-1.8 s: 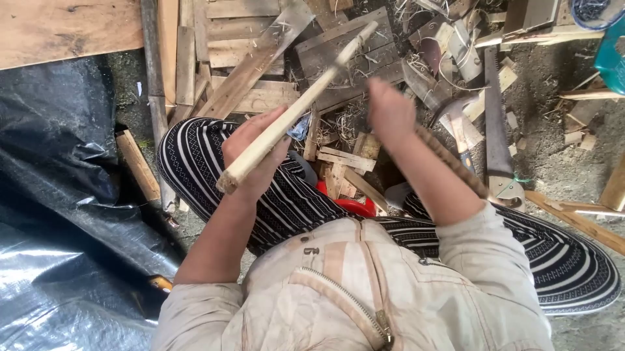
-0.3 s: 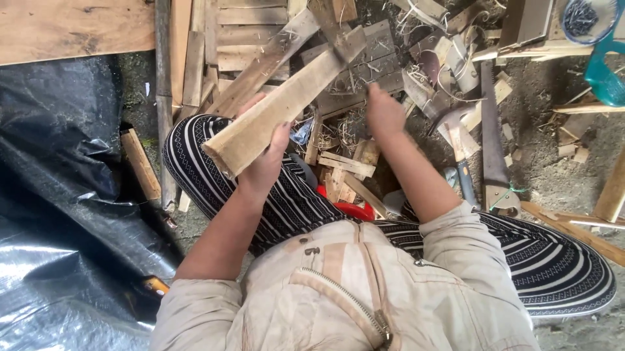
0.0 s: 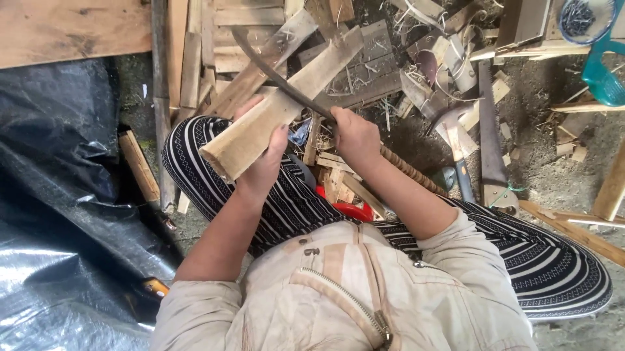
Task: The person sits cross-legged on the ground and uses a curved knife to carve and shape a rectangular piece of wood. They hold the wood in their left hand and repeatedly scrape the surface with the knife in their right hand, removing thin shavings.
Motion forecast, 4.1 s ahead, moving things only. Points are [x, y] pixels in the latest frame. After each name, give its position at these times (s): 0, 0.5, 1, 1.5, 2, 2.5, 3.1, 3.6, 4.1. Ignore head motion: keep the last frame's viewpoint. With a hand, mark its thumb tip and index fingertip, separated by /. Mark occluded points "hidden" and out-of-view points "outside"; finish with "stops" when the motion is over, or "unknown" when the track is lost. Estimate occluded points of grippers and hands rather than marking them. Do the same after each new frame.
rectangular wooden slat: [279, 107] [307, 111] [307, 114] [303, 118] [295, 103] [288, 106] stops
curved knife with long wrapped handle: [299, 97] [339, 72] [339, 58] [362, 40] [337, 68] [342, 70] stops
left hand: [287, 124]/[264, 99] [301, 138]/[292, 106] [299, 143]/[292, 111] [298, 142]/[291, 110] [294, 126]/[268, 94] [279, 130]/[251, 98] [281, 132]/[251, 98] stops
right hand: [336, 123]/[333, 114] [346, 100]/[352, 73] [351, 82]/[350, 56] [367, 74]/[372, 50] [352, 94]/[353, 73] [356, 102]/[360, 86] [361, 101]/[364, 91] stops

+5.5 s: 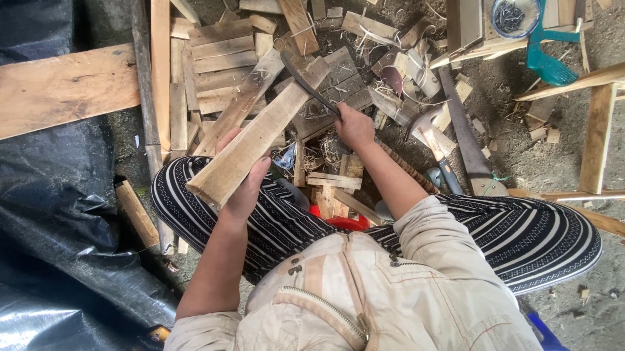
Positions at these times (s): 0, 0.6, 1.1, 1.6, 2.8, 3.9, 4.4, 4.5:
rectangular wooden slat: [264, 130] [263, 130] [255, 126] [236, 123] [258, 124] [270, 134] [266, 129] [265, 129]
curved knife with long wrapped handle: [315, 95] [315, 94] [318, 96] [285, 115] [312, 98] [318, 88] [315, 78] [318, 79]
left hand: [269, 156]/[238, 129] [271, 159]/[239, 129] [245, 148]/[219, 122] [236, 140]/[217, 124] [262, 147]/[238, 118] [272, 164]/[261, 130] [267, 163]/[254, 129] [265, 160]/[257, 130]
right hand: [336, 119]/[338, 110] [336, 120]/[338, 111] [337, 121]/[340, 113] [311, 140]/[313, 135] [330, 121]/[332, 117] [327, 100]/[336, 75] [325, 96]/[322, 77] [327, 96]/[325, 78]

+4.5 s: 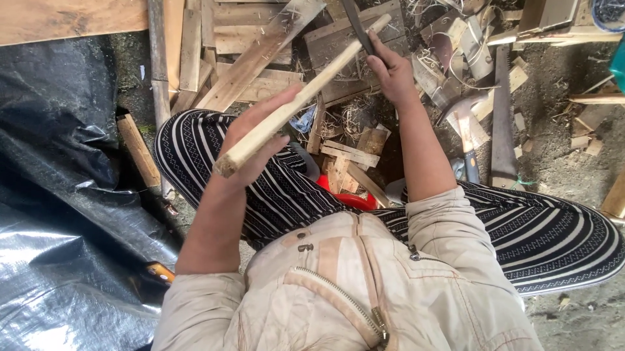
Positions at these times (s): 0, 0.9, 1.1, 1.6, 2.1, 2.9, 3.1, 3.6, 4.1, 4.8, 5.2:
rectangular wooden slat: [301, 98] [281, 84] [279, 83] [291, 87] [275, 74] [277, 82] [277, 78] [275, 78] [268, 77] [264, 72] [280, 74]
curved knife with long wrapped handle: [361, 35] [347, 44] [352, 44] [365, 42] [334, 46] [357, 49] [333, 51] [364, 59] [314, 70] [313, 70] [359, 58]
left hand: [293, 134]/[291, 98] [246, 89]/[239, 69] [250, 93]/[242, 71] [283, 121]/[272, 75] [263, 89]/[244, 58] [268, 99]/[245, 65] [266, 96]/[246, 66] [264, 86]/[247, 75] [254, 80]/[233, 66] [251, 78]/[231, 63] [270, 93]/[250, 53]
right hand: [368, 59]/[370, 36] [352, 62]/[367, 34] [357, 64]/[366, 32] [371, 68]/[374, 45] [348, 72]/[349, 54] [366, 72]/[370, 61] [346, 78]/[350, 59] [365, 96]/[382, 70] [346, 104]/[347, 82] [343, 102]/[350, 88] [375, 85]/[382, 81]

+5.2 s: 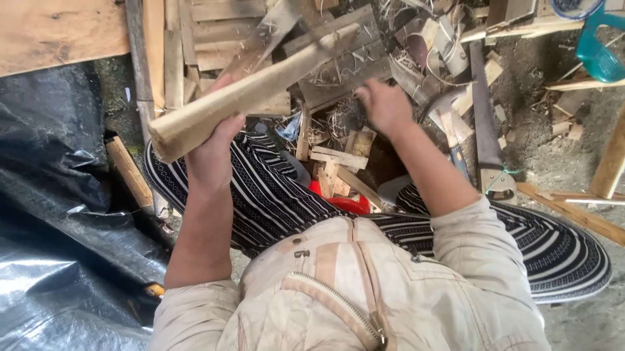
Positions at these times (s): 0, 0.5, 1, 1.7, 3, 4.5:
rectangular wooden slat: [256, 89] [262, 93] [250, 95] [251, 92] [249, 94] [235, 101]
curved knife with long wrapped handle: [337, 66] [351, 58] [362, 57] [355, 59] [300, 87] [303, 93]
left hand: [248, 108]/[225, 72] [255, 118]/[241, 80] [250, 108]/[229, 81] [248, 115]/[221, 77] [246, 114]/[226, 73] [240, 112]/[216, 80]
right hand: [355, 91]/[362, 87] [368, 85]/[376, 89] [376, 87]/[385, 91] [369, 92]/[377, 92] [331, 112]/[340, 114] [330, 120]/[334, 113]

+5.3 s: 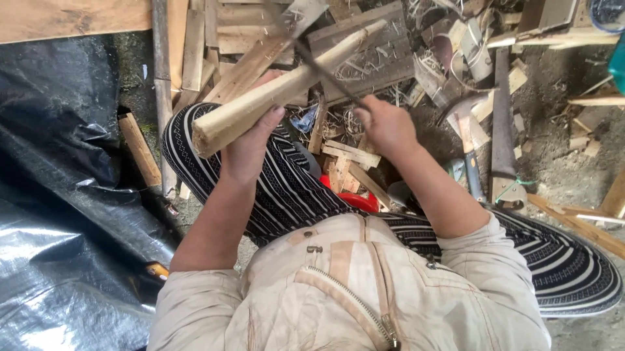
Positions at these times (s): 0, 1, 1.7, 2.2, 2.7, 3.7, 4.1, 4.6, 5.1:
rectangular wooden slat: [283, 90] [289, 85] [290, 85] [279, 94] [292, 98] [299, 107] [290, 88] stops
curved knife with long wrapped handle: [330, 79] [331, 80] [367, 59] [342, 72] [325, 79] [365, 56] [361, 61] [340, 79] [331, 83]
left hand: [282, 102]/[273, 71] [283, 98]/[271, 64] [286, 99]/[274, 69] [278, 107]/[272, 78] [295, 116]/[284, 81] [297, 128]/[302, 103] [287, 100]/[278, 72] [290, 93]/[267, 71] [287, 98]/[263, 78]
right hand: [354, 116]/[361, 111] [357, 111]/[363, 109] [377, 86]/[387, 90] [356, 102]/[366, 102] [351, 105]/[363, 104] [370, 88]/[362, 74] [375, 96]/[383, 59] [372, 112]/[372, 108] [364, 115]/[365, 110]

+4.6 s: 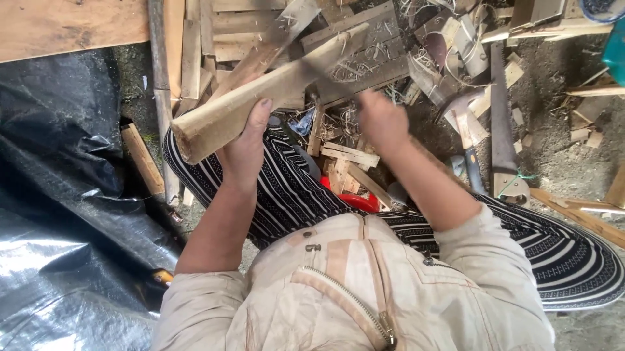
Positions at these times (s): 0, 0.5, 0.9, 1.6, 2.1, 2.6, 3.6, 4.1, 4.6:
rectangular wooden slat: [270, 92] [270, 91] [276, 103] [270, 100] [266, 84] [257, 88] [273, 21] [266, 0] outside
curved knife with long wrapped handle: [330, 80] [321, 84] [313, 88] [367, 67] [296, 110] [313, 91] [368, 62] [325, 67] [335, 67]
left hand: [274, 96]/[250, 76] [271, 101]/[246, 83] [286, 113]/[281, 86] [274, 111]/[244, 94] [254, 102]/[216, 93] [239, 90]/[219, 80] [184, 11]/[193, 15] outside [165, 51]/[168, 46]
right hand: [363, 111]/[363, 107] [355, 115]/[356, 109] [350, 114]/[354, 109] [391, 99]/[395, 97] [336, 121]/[342, 126] [357, 121]/[347, 119] [373, 90]/[381, 93] [351, 102]/[355, 99] [348, 94]/[353, 90]

